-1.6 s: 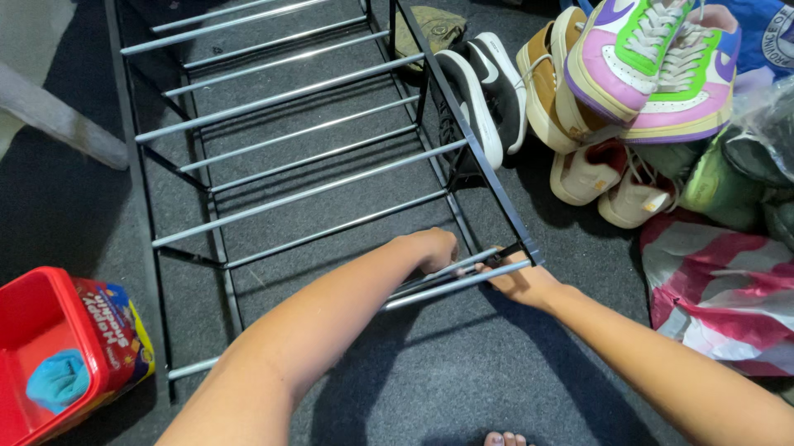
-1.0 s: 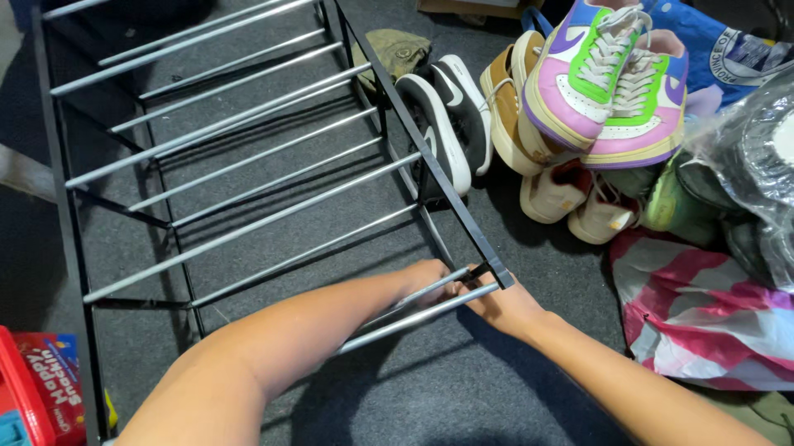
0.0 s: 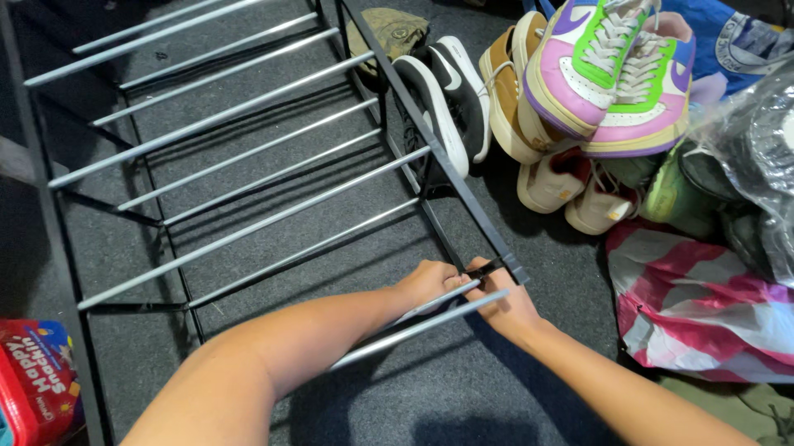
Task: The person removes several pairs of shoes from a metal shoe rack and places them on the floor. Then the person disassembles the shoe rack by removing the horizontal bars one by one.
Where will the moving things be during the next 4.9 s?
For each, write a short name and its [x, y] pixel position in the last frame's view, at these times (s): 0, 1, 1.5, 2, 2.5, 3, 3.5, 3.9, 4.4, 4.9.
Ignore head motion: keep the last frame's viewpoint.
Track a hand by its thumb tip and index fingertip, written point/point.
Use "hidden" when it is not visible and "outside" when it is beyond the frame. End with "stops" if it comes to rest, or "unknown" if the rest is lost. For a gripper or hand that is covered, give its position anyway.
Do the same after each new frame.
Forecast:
black metal shoe rack: [254, 186] [237, 215] [222, 209] [201, 208] [214, 198] [227, 199] [240, 192] [249, 189] [243, 189] [233, 195]
silver metal rod: [340, 362] [340, 362] [345, 315] [399, 304] [341, 357] [413, 333] stops
silver metal rod: [397, 320] [304, 347] [304, 347] [304, 347] [304, 347] [304, 347] [324, 327] [340, 318] [356, 331] [409, 338]
left hand: [470, 279]/[456, 288] [107, 343]/[59, 311] [110, 371]/[119, 355] [72, 363]/[83, 352] [36, 406]/[89, 366] [137, 425]/[125, 399] [134, 376]/[165, 375] [150, 371]/[173, 373] [158, 367]/[176, 373] [139, 373]/[144, 373]
right hand: [464, 284]/[472, 281] [326, 387]/[297, 350] [338, 328]/[309, 318] [379, 322]/[385, 296] [363, 361]/[371, 353] [377, 366]/[382, 355] [330, 339]/[323, 331] [326, 333]/[344, 324] [336, 346]/[363, 345] [401, 357]/[402, 349]

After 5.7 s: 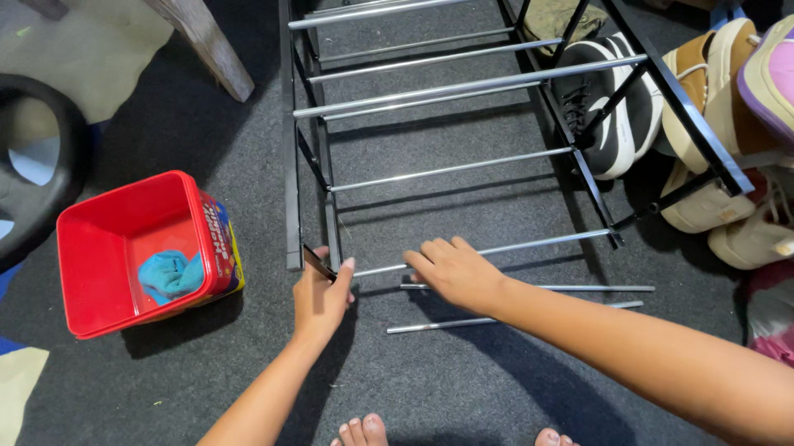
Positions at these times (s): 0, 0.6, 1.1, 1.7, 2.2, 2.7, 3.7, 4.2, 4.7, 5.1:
black metal shoe rack: [453, 105] [457, 102] [454, 102] [444, 128] [449, 127] [439, 102] [439, 131] [445, 133] [449, 123] [439, 124]
silver metal rod: [484, 253] [486, 253] [485, 265] [460, 277] [450, 279] [428, 261] [553, 286] [589, 296] [490, 361] [490, 361]
silver metal rod: [469, 87] [469, 87] [469, 87] [469, 87] [469, 87] [469, 87] [469, 87] [469, 87] [455, 140] [441, 143]
left hand: [347, 263]/[334, 262] [341, 258]/[331, 254] [356, 264]/[356, 282] [356, 302]/[351, 326] [537, 269]/[539, 245] [572, 249]/[569, 250] [590, 273]/[583, 275] [592, 273]/[607, 272] [600, 119]/[599, 112] [603, 138]/[597, 132]
right hand: [416, 279]/[409, 259] [416, 271]/[429, 271] [419, 289]/[432, 287] [593, 271]/[606, 267] [595, 242]/[599, 244] [587, 237]/[592, 233] [592, 254]/[595, 237] [627, 292]/[615, 286] [625, 151]/[626, 141] [605, 142]/[610, 127]

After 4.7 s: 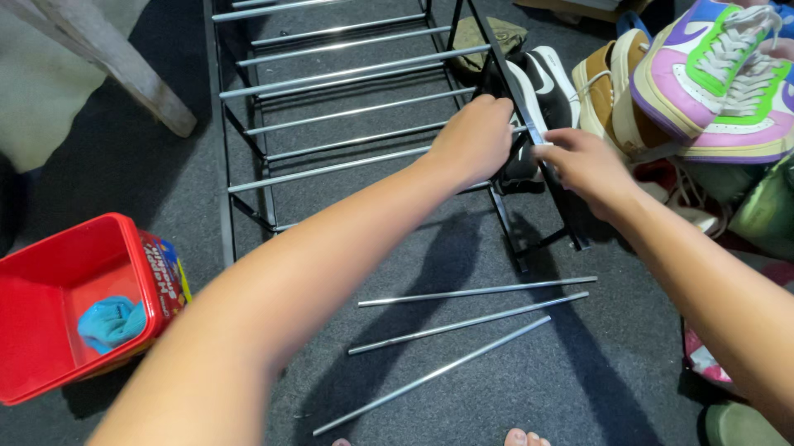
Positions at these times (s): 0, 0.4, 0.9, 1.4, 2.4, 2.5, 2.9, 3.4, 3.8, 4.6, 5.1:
black metal shoe rack: [372, 142] [364, 143] [361, 143] [365, 144] [362, 140] [365, 140] [363, 146] [363, 146] [357, 141] [359, 133] [357, 131]
silver metal rod: [378, 159] [369, 160] [367, 158] [370, 155] [370, 155] [370, 155] [370, 155] [373, 166] [377, 163] [387, 154] [389, 143]
silver metal rod: [471, 188] [471, 188] [471, 188] [471, 188] [372, 205] [374, 206] [365, 209] stops
left hand: [508, 128]/[508, 121] [518, 144]/[514, 138] [531, 141]/[517, 142] [477, 197]/[477, 196] [486, 195]/[478, 195] [486, 197]/[479, 194] [468, 235]/[464, 235] [214, 158]/[202, 172] [212, 165]/[214, 176] [210, 154]/[213, 167] [211, 154]/[215, 168]
right hand: [539, 153]/[542, 144] [518, 148]/[524, 132] [522, 148]/[519, 145] [523, 169]/[517, 168] [488, 199]/[492, 192] [487, 203]/[491, 198] [509, 209]/[502, 201] [381, 158]/[380, 137] [330, 177]/[331, 169] [336, 167]/[340, 162] [338, 158]/[341, 157]

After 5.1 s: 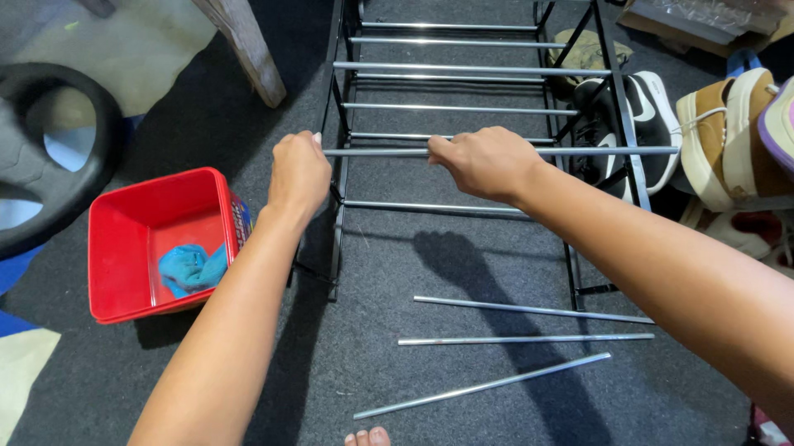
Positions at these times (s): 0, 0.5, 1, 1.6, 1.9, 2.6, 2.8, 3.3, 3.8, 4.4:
black metal shoe rack: [462, 134] [449, 137] [452, 143] [456, 141] [461, 135] [464, 131] [466, 129] [459, 140] [456, 122] [462, 112]
silver metal rod: [500, 151] [536, 238] [494, 299] [495, 308] stops
silver metal rod: [457, 208] [457, 208] [457, 208] [451, 209] [457, 203] [471, 200] [470, 209] [470, 258] [509, 307] [509, 307]
left hand: [318, 134]/[315, 148] [301, 134]/[298, 148] [306, 135]/[305, 147] [345, 219]/[327, 211] [343, 204]/[337, 201] [347, 199]/[347, 197] [347, 200]/[347, 197] [332, 211]/[327, 206] [321, 98]/[320, 114] [328, 113]/[329, 113]
right hand: [440, 157]/[439, 157] [463, 236]/[468, 238] [466, 298]/[469, 287] [440, 225]/[433, 208] [410, 216]/[405, 203] [421, 210]/[413, 204] [422, 209]/[413, 208] [422, 256]/[423, 254] [594, 145]/[615, 107] [656, 119]/[654, 120]

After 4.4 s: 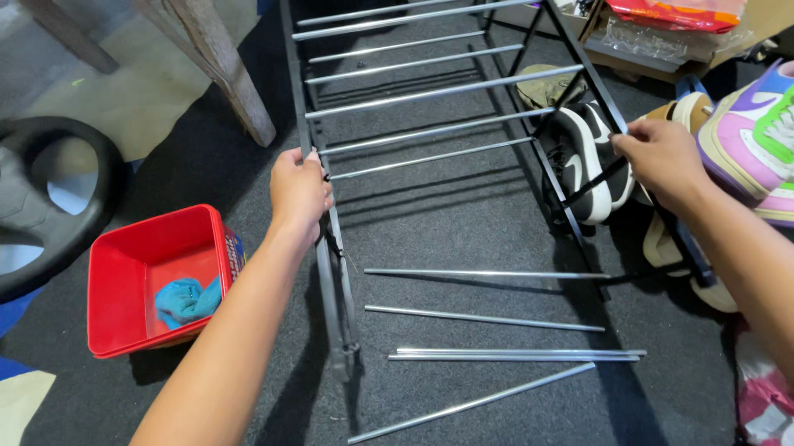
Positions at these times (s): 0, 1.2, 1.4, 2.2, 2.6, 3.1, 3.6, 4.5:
black metal shoe rack: [440, 142] [437, 188] [433, 197] [431, 193] [431, 194] [432, 200] stops
silver metal rod: [444, 92] [444, 92] [448, 167] [452, 161] [454, 163] [450, 168] stops
left hand: [315, 152]/[316, 151] [349, 178]/[341, 183] [539, 155]/[526, 152] [577, 168]/[577, 161] [570, 163]/[570, 161] [552, 98]/[553, 85] [555, 105]/[554, 94] [539, 130]/[541, 116]
right hand: [616, 141]/[615, 141] [600, 222]/[613, 212] [585, 177]/[601, 157] [588, 165]/[587, 163] [587, 175]/[595, 160] [560, 105]/[568, 104] [561, 103]/[571, 103] [586, 128]/[588, 130]

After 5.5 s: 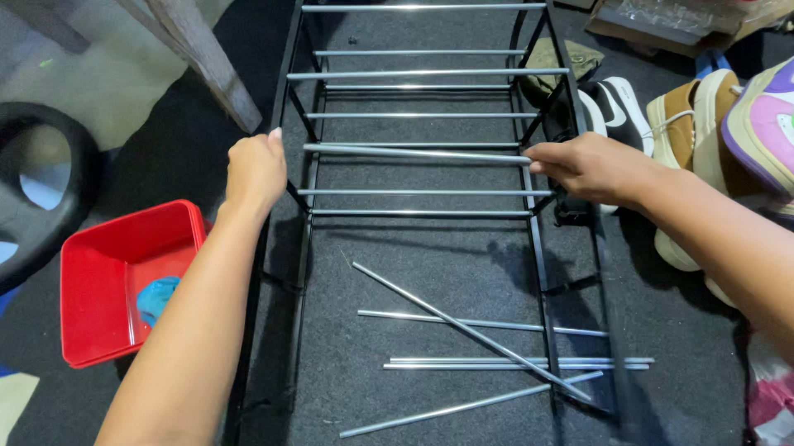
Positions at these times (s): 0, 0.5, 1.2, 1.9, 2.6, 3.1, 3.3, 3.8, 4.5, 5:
black metal shoe rack: [422, 192] [430, 188] [438, 189] [438, 189] [441, 184] [430, 180] [433, 181] [435, 188] [426, 182] [428, 177]
silver metal rod: [469, 330] [469, 330] [436, 339] [440, 312] [413, 274] stops
silver metal rod: [447, 155] [489, 306] [493, 347] [454, 325] stops
silver metal rod: [424, 192] [424, 192] [424, 192] [424, 192] [439, 183] [432, 178] [435, 180] [437, 183] [434, 199] [440, 194]
left hand: [277, 129]/[274, 151] [286, 119]/[279, 99] [393, 342]/[419, 295] [429, 297]/[421, 283] [564, 176]/[567, 175] [558, 179]/[555, 183] [564, 187]/[560, 185] [402, 157]/[406, 151] [296, 161]/[288, 163] [291, 160]/[287, 161]
right hand: [537, 171]/[523, 156] [530, 354]/[540, 350] [504, 361]/[498, 337] [540, 309]/[544, 276] [585, 161]/[579, 156] [576, 168]/[574, 165] [580, 161]/[575, 166] [492, 221]/[496, 192] [404, 199]/[404, 199] [407, 202]/[402, 196]

